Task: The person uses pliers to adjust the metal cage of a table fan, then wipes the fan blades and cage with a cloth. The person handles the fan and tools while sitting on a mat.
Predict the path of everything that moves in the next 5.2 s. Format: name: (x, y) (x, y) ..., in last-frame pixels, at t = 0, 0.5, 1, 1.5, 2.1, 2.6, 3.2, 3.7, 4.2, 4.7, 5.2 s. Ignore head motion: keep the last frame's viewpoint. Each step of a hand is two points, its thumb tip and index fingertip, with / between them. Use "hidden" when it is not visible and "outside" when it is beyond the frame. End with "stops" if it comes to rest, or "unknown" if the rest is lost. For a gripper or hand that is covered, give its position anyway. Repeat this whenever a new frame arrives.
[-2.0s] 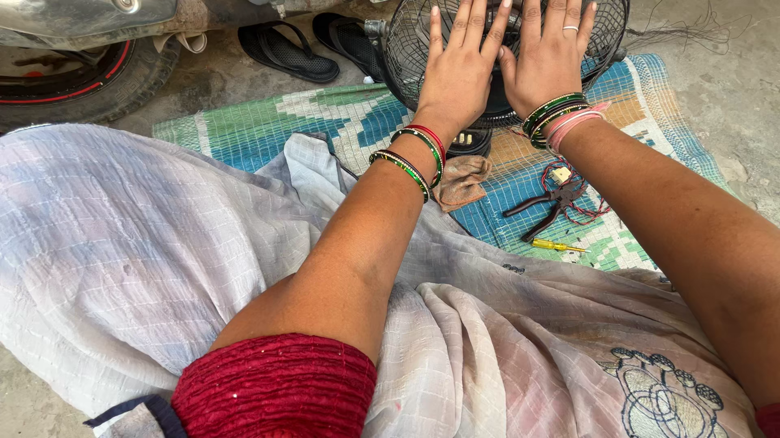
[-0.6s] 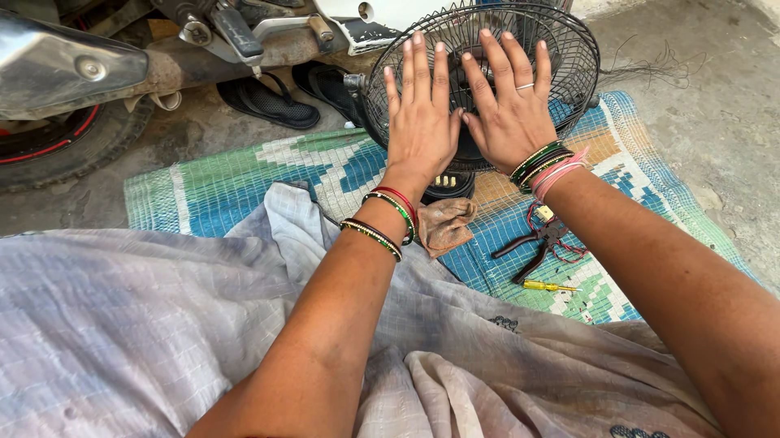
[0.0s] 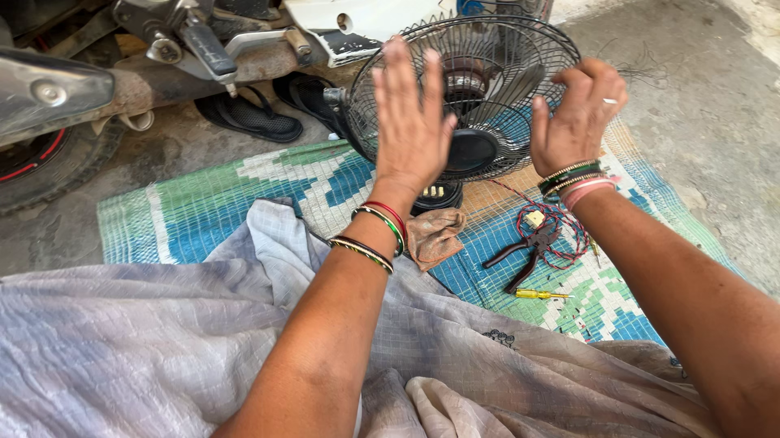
dark red-handled pliers: (533, 245) (533, 245) (533, 245) (541, 211) (559, 206) (663, 90) outside outside hidden outside outside
black wire-cage table fan: (461, 103) (466, 96) (466, 96) (466, 96) (466, 96) (466, 96) (466, 96) (466, 96) (466, 96) (485, 82) (484, 91)
left hand: (455, 107)/(427, 48) (525, 205)/(547, 169) (524, 216)/(542, 185) (516, 219)/(534, 185) (513, 222)/(529, 183) (584, 140)/(587, 100) (555, 1)/(560, 17) (505, 58)/(497, 61) (541, 54)/(518, 82) (445, 44)/(444, 5) (449, 59)/(449, 28)
right hand: (543, 105)/(558, 80) (527, 201)/(538, 185) (497, 250)/(498, 241) (518, 243)/(538, 233) (556, 222)/(561, 219) (657, 127)/(680, 111) (596, 81)/(577, 36) (542, 130)/(548, 96) (563, 118)/(553, 118) (562, 108)/(517, 108) (554, 104)/(517, 113)

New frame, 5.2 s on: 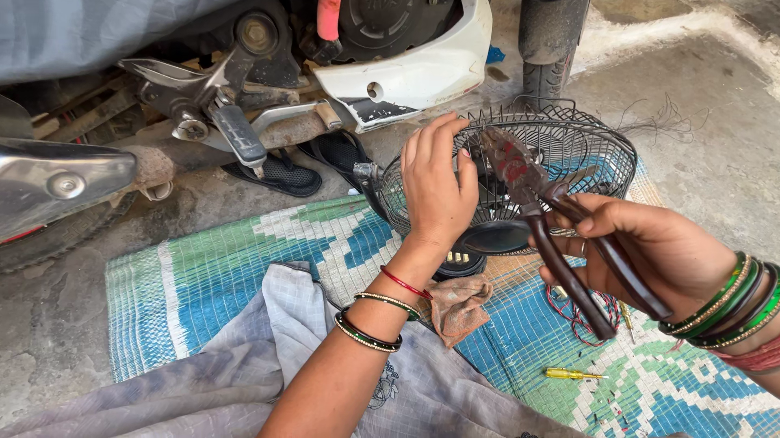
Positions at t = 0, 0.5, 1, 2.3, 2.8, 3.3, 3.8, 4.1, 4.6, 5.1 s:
dark red-handled pliers: (545, 204) (554, 204) (563, 199) (575, 190) (570, 192) (567, 181) (595, 184) (587, 181) (578, 174) (576, 183)
right hand: (580, 220)/(538, 220) (577, 218)/(556, 219) (589, 206)/(549, 207) (624, 250)/(609, 198) (615, 248)/(594, 196) (593, 236)/(587, 178) (638, 248)/(636, 200) (634, 235)/(614, 197) (629, 219)/(603, 190) (613, 226)/(608, 152)

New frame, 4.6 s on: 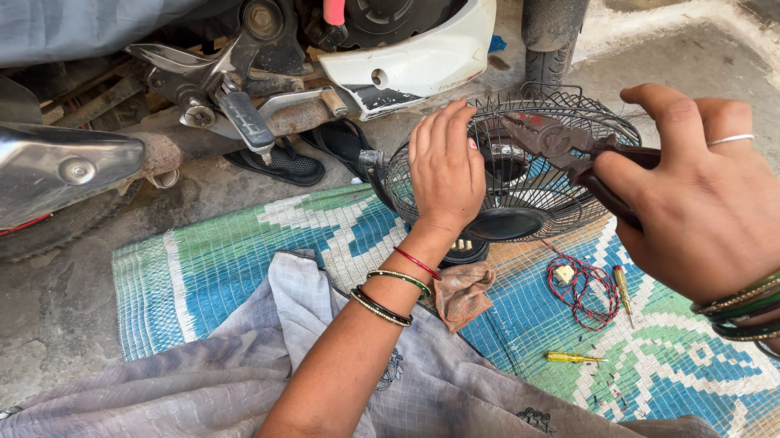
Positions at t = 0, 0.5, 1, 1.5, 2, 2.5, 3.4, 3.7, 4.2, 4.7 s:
dark red-handled pliers: (583, 158) (579, 169) (582, 184) (591, 174) (582, 167) (596, 170) (588, 182) (595, 176) (597, 157) (585, 148)
black wire-cage table fan: (508, 172) (506, 171) (507, 171) (503, 171) (505, 171) (504, 171) (490, 174) stops
left hand: (469, 145)/(469, 108) (470, 146)/(471, 110) (470, 148)/(472, 110) (468, 144)/(467, 108) (467, 144)/(467, 108) (467, 145)/(467, 109) (575, 196)/(564, 177) (591, 188)/(581, 170) (624, 173)/(617, 128) (613, 158)/(602, 117)
right hand: (631, 202)/(606, 173) (614, 211)/(611, 138) (621, 190)/(560, 187) (619, 237)/(617, 139) (632, 227)/(595, 164) (652, 240)/(640, 201) (632, 245)/(619, 227) (626, 237)/(623, 218) (626, 225)/(645, 191) (618, 216)/(612, 166)

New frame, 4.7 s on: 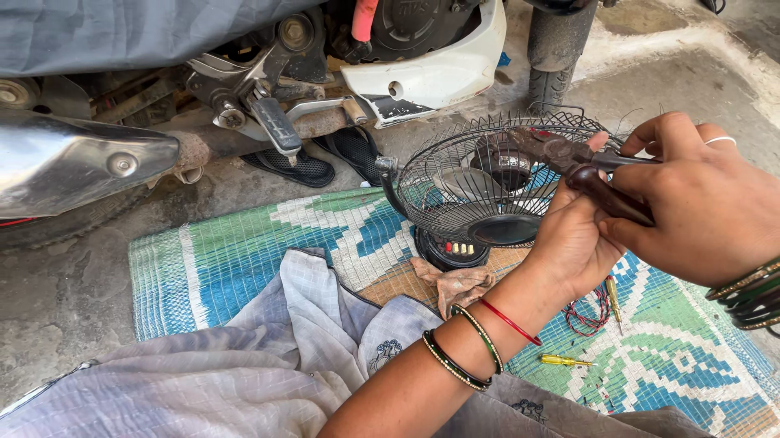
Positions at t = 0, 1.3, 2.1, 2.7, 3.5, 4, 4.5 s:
dark red-handled pliers: (585, 168) (581, 164) (576, 200) (572, 203) (567, 180) stops
left hand: (609, 178)/(600, 142) (599, 201)/(599, 164) (499, 173)/(488, 120) (497, 182)/(487, 123) stops
right hand: (611, 227)/(607, 185) (592, 210)/(606, 179) (622, 199)/(585, 201) (604, 257)/(562, 211) (585, 248)/(596, 221) (595, 242)/(603, 219) (597, 238)/(604, 216)

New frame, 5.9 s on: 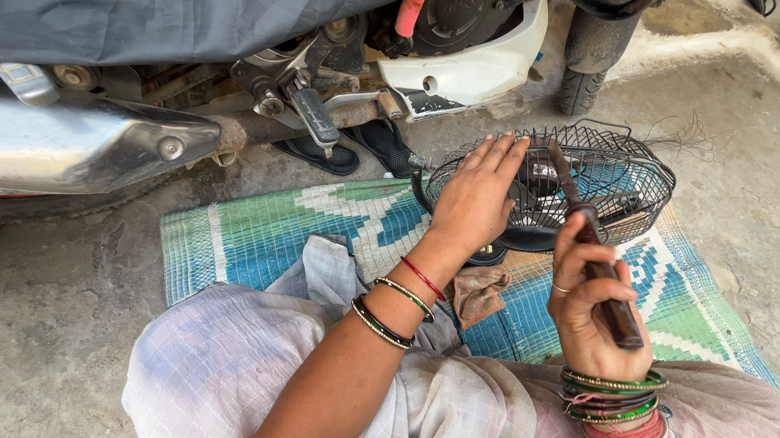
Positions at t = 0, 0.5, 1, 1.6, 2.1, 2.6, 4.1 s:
dark red-handled pliers: (583, 221) (610, 243) (597, 214) (603, 225) (591, 237) (614, 245) (626, 177)
left hand: (507, 202)/(523, 135) (507, 205)/(515, 136) (506, 206)/(517, 136) (505, 206)/(518, 137) (504, 206)/(522, 136) (517, 200)/(521, 134) (530, 157)/(527, 168)
right hand: (623, 251)/(597, 214) (601, 293)/(618, 293) (603, 283)/(621, 264) (606, 278)/(634, 275) (653, 260)/(629, 262) (630, 288)/(597, 258) (603, 223)/(632, 225)

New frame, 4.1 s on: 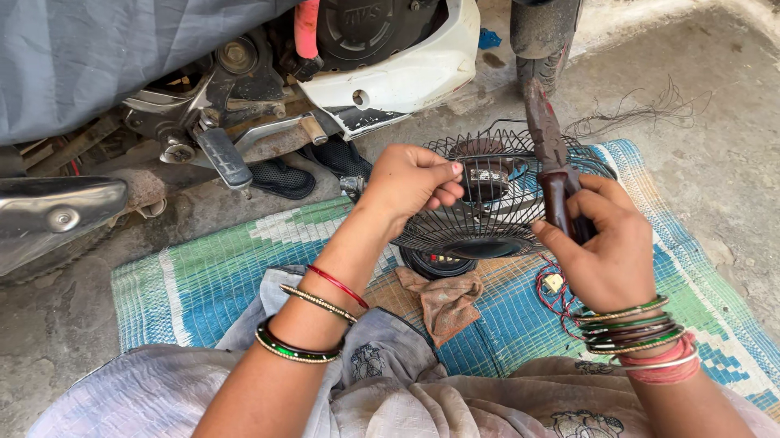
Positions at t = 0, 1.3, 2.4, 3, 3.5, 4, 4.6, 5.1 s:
dark red-handled pliers: (556, 175) (545, 175) (525, 187) (525, 189) (523, 193) (525, 192) (520, 218) (505, 237)
black wire-cage table fan: (480, 201) (470, 206) (466, 212) (468, 210) (469, 211) (472, 213) (472, 207) (474, 203)
left hand: (458, 166)/(459, 176) (444, 168)/(440, 159) (433, 173)/(428, 150) (427, 167)/(442, 152) (421, 150)/(440, 145) (443, 160)/(434, 158) (436, 157)/(438, 158) (431, 161)/(432, 160)
right hand: (539, 228)/(570, 227) (527, 238)/(549, 227) (532, 250)/(542, 239) (526, 251)/(537, 235) (527, 251)/(537, 236) (526, 251)/(539, 239) (525, 268)/(522, 262) (554, 261)/(508, 246)

